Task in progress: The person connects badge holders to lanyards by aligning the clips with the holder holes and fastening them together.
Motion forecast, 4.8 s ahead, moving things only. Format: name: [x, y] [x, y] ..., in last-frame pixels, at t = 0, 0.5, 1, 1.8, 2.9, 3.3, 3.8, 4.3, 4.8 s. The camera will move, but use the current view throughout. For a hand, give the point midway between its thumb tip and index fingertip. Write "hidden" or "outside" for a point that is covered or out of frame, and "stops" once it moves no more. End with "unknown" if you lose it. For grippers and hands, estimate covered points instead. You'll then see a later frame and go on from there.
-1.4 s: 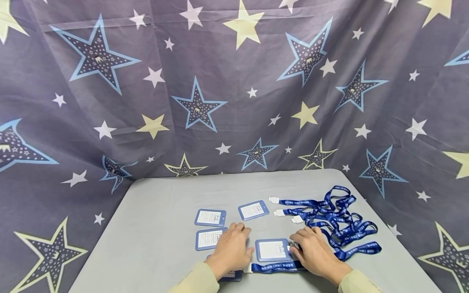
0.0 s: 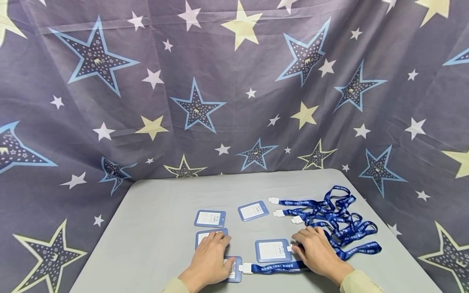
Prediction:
left hand: [226, 246] [219, 250] [213, 249] [208, 249] stops
right hand: [285, 241] [286, 237] [288, 231] [291, 225] [290, 218] [290, 218] [291, 220] [289, 222] [288, 227]

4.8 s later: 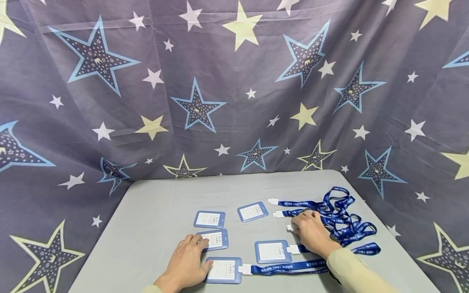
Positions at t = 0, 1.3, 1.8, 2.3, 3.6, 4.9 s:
blue lanyard with white clip: [333, 229] [332, 229] [330, 229] [329, 228] [325, 228] [321, 228]
left hand: [205, 250] [204, 239] stops
right hand: [287, 227] [278, 230] [276, 231] [273, 231] [264, 231] [256, 233]

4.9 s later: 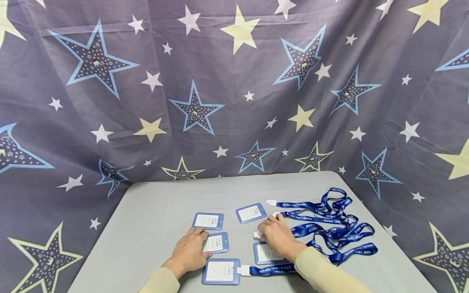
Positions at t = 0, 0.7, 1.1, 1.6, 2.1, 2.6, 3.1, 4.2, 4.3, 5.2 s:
blue lanyard with white clip: [319, 229] [316, 228] [315, 229] [313, 229] [311, 229] [309, 229] [308, 229] [305, 230] stops
right hand: [254, 234] [248, 235] [246, 235] [243, 237] [240, 237] [236, 237] [234, 238] [229, 239] stops

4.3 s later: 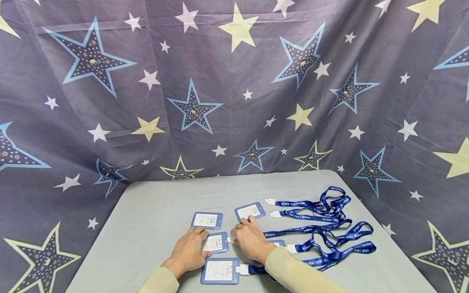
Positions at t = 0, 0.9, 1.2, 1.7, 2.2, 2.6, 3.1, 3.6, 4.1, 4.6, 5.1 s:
right hand: [228, 238] [226, 239] [226, 238] [226, 239] [226, 239] [227, 237] [230, 234] [233, 234] [239, 232] [243, 231] [249, 230]

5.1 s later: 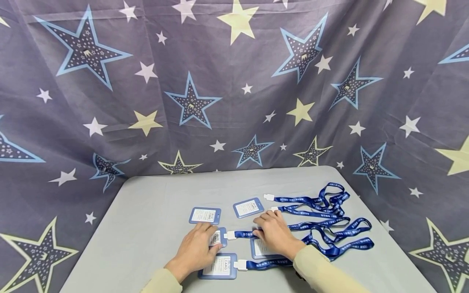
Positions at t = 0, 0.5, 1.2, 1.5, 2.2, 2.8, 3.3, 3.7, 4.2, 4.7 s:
left hand: [214, 235] [219, 236] [224, 239] [226, 240] [225, 240] [225, 239] [226, 237] [229, 229] [231, 221] [234, 215]
right hand: [247, 226] [254, 220] [263, 215] [266, 212] [267, 210] [268, 211] [269, 213] stops

